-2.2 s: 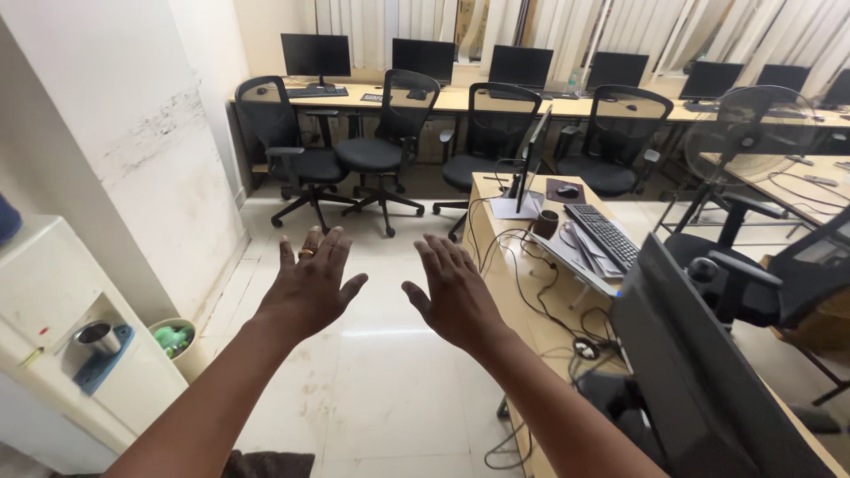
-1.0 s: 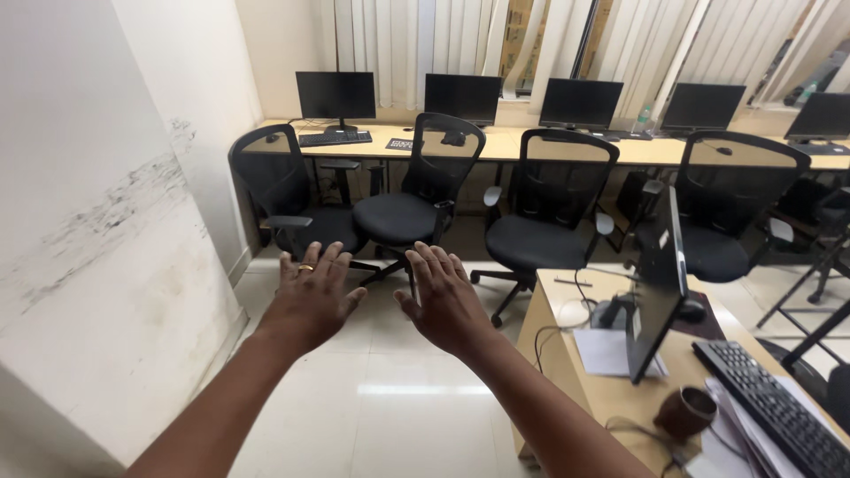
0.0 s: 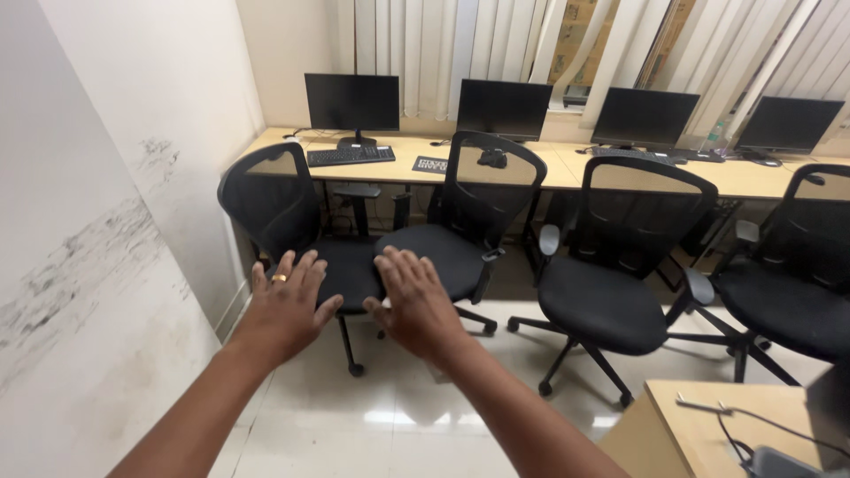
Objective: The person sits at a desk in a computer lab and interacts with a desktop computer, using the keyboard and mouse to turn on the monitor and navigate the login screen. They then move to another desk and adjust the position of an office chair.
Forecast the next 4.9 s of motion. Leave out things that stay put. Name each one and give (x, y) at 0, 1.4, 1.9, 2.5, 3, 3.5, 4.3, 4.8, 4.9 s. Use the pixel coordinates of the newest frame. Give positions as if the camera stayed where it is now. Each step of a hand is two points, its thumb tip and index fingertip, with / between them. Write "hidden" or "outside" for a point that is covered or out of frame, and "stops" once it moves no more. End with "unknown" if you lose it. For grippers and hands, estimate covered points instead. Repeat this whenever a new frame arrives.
black mesh office chair with padded armrests: (308, 247) (308, 247) (308, 247) (306, 259) (310, 262) (322, 269) (322, 304) (296, 346) (302, 358)
left hand: (337, 301)/(317, 262) (274, 188)/(261, 168) (263, 201)/(254, 182) (237, 249)/(229, 229) (245, 260)/(242, 243) (243, 257)/(248, 254) (271, 328)/(289, 327) (255, 380)/(278, 376) (253, 397)/(278, 392)
right hand: (367, 302)/(383, 257) (284, 179)/(294, 156) (264, 188)/(274, 169) (252, 219)/(263, 204) (249, 229)/(259, 213) (282, 276)/(282, 266) (319, 331)/(317, 329) (311, 386)/(309, 382) (312, 401)/(311, 401)

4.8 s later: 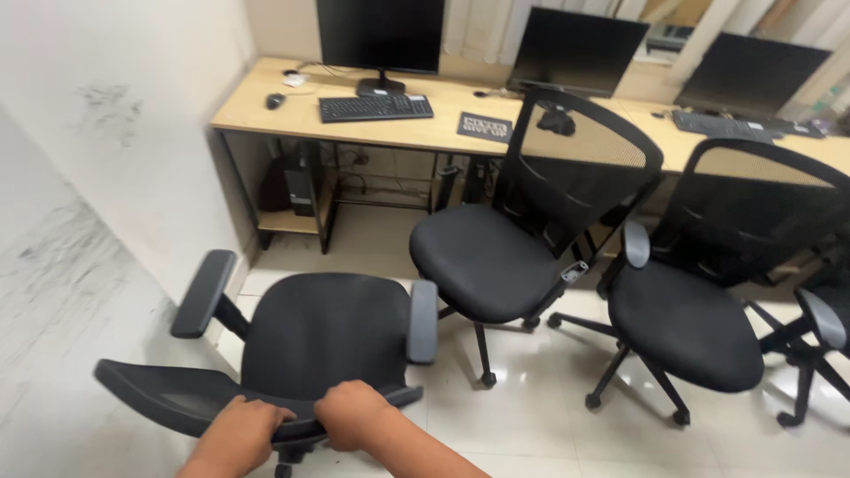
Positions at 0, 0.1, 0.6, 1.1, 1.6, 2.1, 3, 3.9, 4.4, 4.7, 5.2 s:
black mesh office chair with padded armrests: (312, 361) (321, 378) (309, 456) outside outside outside outside outside outside outside hidden
left hand: (265, 429)/(294, 417) (263, 455)/(295, 441) outside outside outside outside outside outside unknown
right hand: (339, 438)/(336, 429) (342, 461)/(339, 456) outside outside outside outside outside outside unknown

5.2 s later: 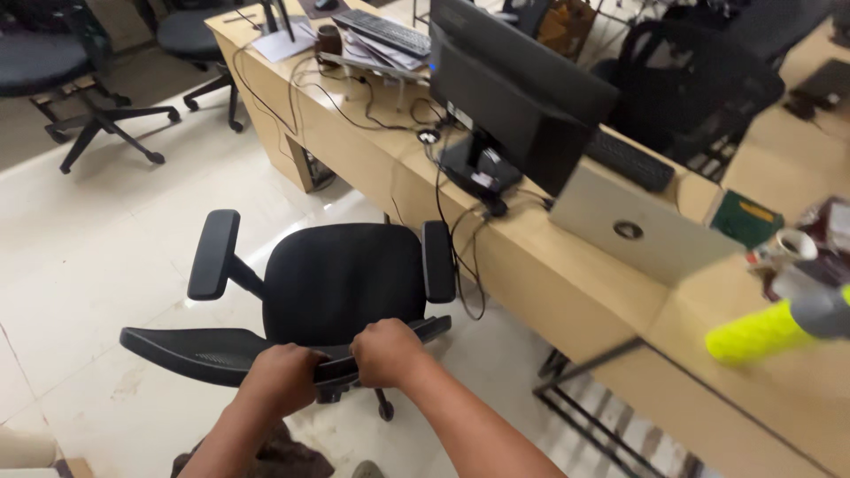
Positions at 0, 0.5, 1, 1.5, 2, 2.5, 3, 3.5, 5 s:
black mesh office chair with padded armrests: (332, 312) (357, 370) (390, 413) (446, 455) outside outside outside (578, 426) (578, 426)
left hand: (307, 379)/(329, 370) outside outside outside outside outside outside outside (199, 283)/(172, 258)
right hand: (374, 366)/(368, 364) (414, 477)/(405, 473) outside outside outside outside outside outside (238, 258)/(271, 234)

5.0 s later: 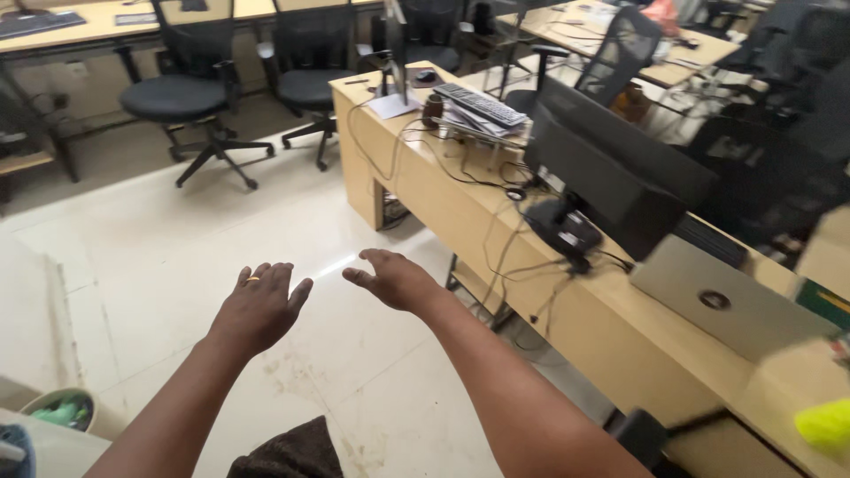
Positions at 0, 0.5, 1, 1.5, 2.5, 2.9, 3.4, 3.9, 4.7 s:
left hand: (306, 291)/(284, 266) (265, 260)/(242, 241) (246, 237)/(222, 220) (225, 174)/(203, 162) (195, 97)/(177, 91) (195, 81)/(178, 72) (195, 50)/(181, 43) (193, 28)/(181, 20) (233, 22)/(221, 18)
right hand: (345, 274)/(366, 256) (290, 245)/(304, 223) (255, 220)/(270, 203) (240, 160)/(249, 143) (195, 91)/(205, 77) (197, 70)/(205, 60) (197, 41)/(202, 32) (195, 22)/(202, 12) (244, 27)/(251, 18)

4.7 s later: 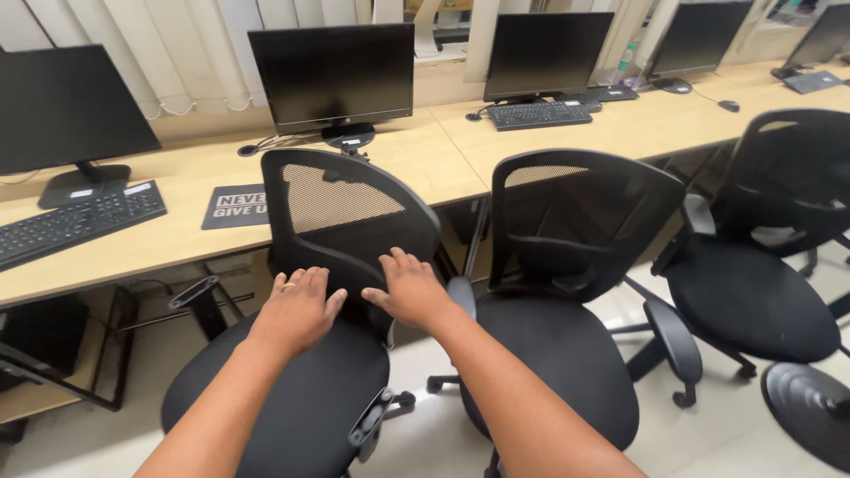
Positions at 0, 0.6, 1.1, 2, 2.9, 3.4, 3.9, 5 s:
black mesh office chair missing its arm pads: (312, 339) (294, 331) (302, 324) (307, 353) (264, 386) (256, 398) (242, 407) outside
left hand: (341, 295)/(319, 270) (335, 298)/(313, 278) (360, 279)/(341, 263) (432, 344)/(397, 306) outside outside outside outside
right hand: (366, 294)/(386, 255) (386, 271)/(396, 235) (412, 262)/(409, 265) (428, 298)/(410, 277) (284, 467)/(250, 452) outside outside outside

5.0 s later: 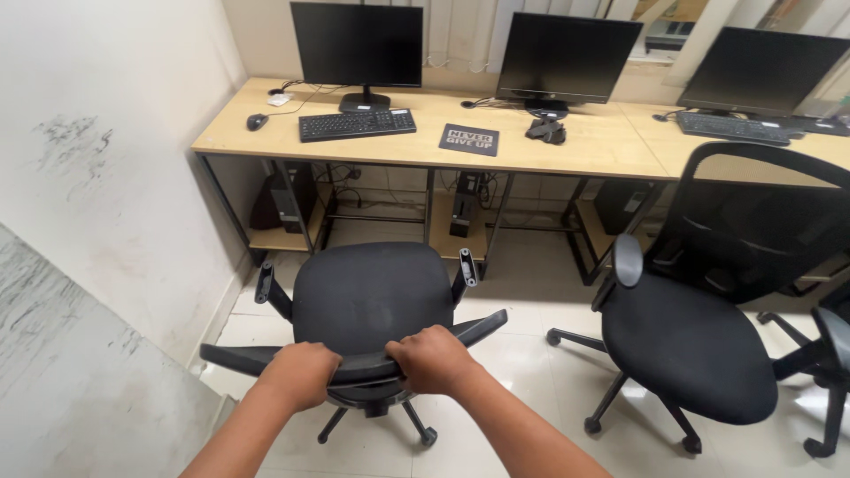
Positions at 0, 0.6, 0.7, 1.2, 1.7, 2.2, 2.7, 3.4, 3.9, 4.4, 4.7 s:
black mesh office chair missing its arm pads: (369, 325) (376, 321) (373, 321) (344, 369) (306, 450) (276, 465) outside outside outside outside outside
left hand: (314, 379)/(326, 377) (321, 367)/(333, 366) (318, 370)/(333, 369) (269, 464)/(295, 446) outside outside outside outside outside outside outside
right hand: (407, 375)/(405, 362) (415, 372)/(400, 356) (416, 376)/(397, 358) (370, 457)/(363, 459) outside outside outside outside outside outside outside

